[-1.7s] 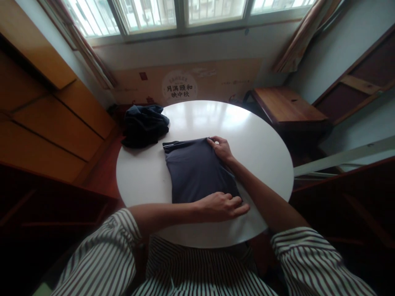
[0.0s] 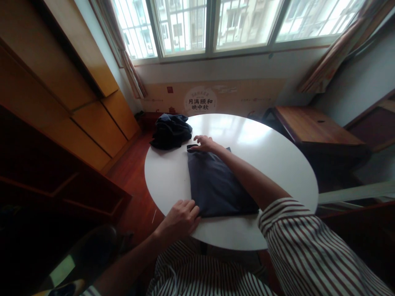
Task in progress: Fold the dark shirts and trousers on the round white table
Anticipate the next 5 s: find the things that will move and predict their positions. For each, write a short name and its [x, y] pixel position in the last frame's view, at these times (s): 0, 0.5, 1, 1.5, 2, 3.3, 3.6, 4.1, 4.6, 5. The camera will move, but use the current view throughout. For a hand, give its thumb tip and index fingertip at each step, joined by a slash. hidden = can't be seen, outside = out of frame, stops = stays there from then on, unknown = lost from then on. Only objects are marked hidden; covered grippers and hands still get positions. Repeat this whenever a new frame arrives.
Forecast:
dark grey trousers: [216, 183] [218, 180] [218, 183] [219, 182] [215, 178] [211, 166] [212, 167] [219, 196] [222, 180] [225, 174]
left hand: [198, 216]/[196, 215] [199, 218]/[207, 215] [211, 157]/[209, 160] unknown
right hand: [192, 149]/[194, 142] [225, 154]/[230, 154] [233, 178]/[246, 185] [246, 188]/[254, 200] [235, 213]/[228, 191] [225, 149]/[226, 151] [223, 151]/[224, 150] [258, 219]/[251, 223] [260, 208]/[248, 210] [251, 199]/[249, 199]

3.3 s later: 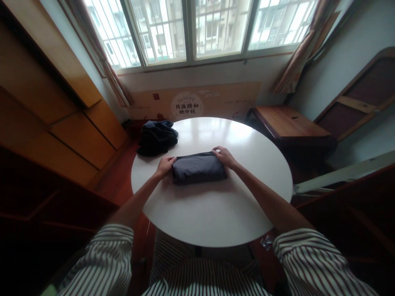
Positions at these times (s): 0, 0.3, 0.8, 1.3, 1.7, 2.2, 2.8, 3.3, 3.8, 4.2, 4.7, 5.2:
dark grey trousers: [198, 168] [199, 169] [205, 195] [207, 180] [210, 174] [209, 173] [210, 173] [209, 173] [209, 175] stops
left hand: [180, 156]/[177, 162] [178, 156]/[177, 161] [173, 173]/[173, 174] unknown
right hand: [209, 150]/[211, 151] [207, 152]/[209, 151] [241, 213]/[235, 217] [243, 202]/[232, 205] [234, 195]/[233, 195] [221, 148]/[225, 152] [215, 179]/[213, 169] [231, 207]/[224, 192] [238, 202]/[227, 199] [231, 158]/[233, 165] [198, 148]/[199, 146] [199, 144]/[201, 143]

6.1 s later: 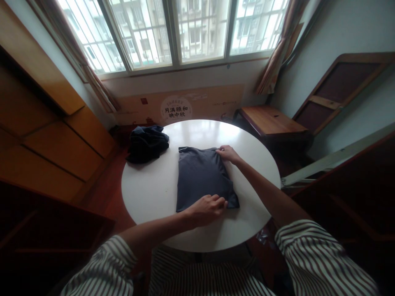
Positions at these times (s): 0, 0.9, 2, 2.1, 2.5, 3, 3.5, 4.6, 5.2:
dark grey trousers: [204, 177] [201, 178] [196, 170] [196, 170] [195, 172] [197, 173] [197, 148] [200, 178] [201, 178]
left hand: [222, 210]/[225, 205] [176, 190]/[178, 189] [175, 167]/[167, 159] [174, 166]/[171, 155] [185, 168]/[181, 162] [184, 167]/[182, 165] [179, 163]/[185, 158] [193, 169]/[194, 163] [189, 170]/[186, 168]
right hand: [216, 151]/[217, 153] [231, 188]/[227, 186] [208, 157]/[208, 160] [207, 156]/[209, 156] [199, 170]/[199, 163] [208, 168]/[209, 162] [224, 159]/[218, 159] [195, 171]/[196, 161] [212, 167]/[207, 154]

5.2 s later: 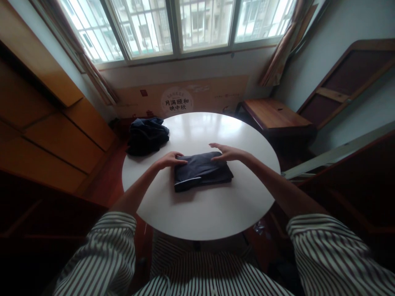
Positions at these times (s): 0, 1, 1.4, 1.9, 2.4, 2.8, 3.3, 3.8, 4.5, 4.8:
dark grey trousers: [201, 171] [196, 169] [195, 169] [198, 168] [198, 168] [196, 169] [200, 163] [216, 160] [244, 145] [245, 144]
left hand: [189, 163]/[186, 161] [191, 166]/[194, 162] [180, 165]/[175, 158] [203, 182]/[202, 184] [207, 186]/[207, 188] [188, 179]/[185, 166] [183, 166]/[196, 164] [212, 164]/[205, 154] [230, 143]/[228, 136] [226, 138]/[226, 132]
right hand: [212, 160]/[207, 147] [197, 165]/[192, 160] [205, 166]/[210, 157] [206, 153]/[208, 153] [207, 152]/[208, 151] [201, 170]/[205, 157] [212, 157]/[212, 154] [230, 159]/[229, 151] [232, 143]/[234, 137] [226, 153]/[235, 142]

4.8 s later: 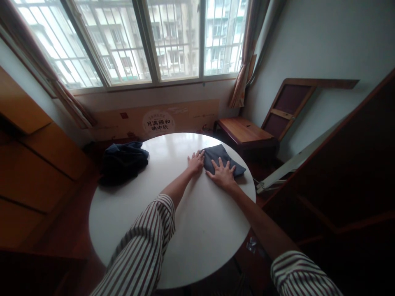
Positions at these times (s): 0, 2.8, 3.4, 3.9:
navy polo shirt: [129, 156] [178, 181] [168, 179] [159, 181]
left hand: [204, 157]/[204, 150] [161, 175]/[160, 170] [164, 183]/[166, 179] [167, 185]/[167, 179]
right hand: [206, 171]/[213, 160] [191, 173]/[192, 166] [202, 165]/[195, 157] [199, 190]/[187, 170]

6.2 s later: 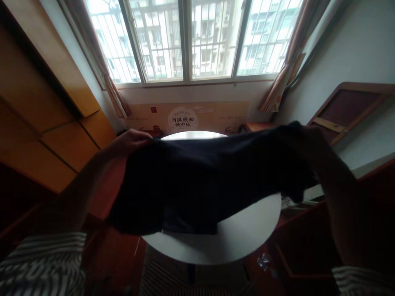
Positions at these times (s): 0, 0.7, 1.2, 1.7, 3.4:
navy polo shirt: [210, 177] [202, 165] [202, 165] [209, 183] [206, 189]
left hand: [152, 143]/[151, 148] [191, 178]/[190, 187] [197, 173]/[193, 179] [187, 181]/[185, 190] unknown
right hand: [268, 122]/[268, 129] [219, 200]/[213, 188] [211, 202]/[206, 198] [258, 209]/[245, 201] [186, 237]/[178, 211]

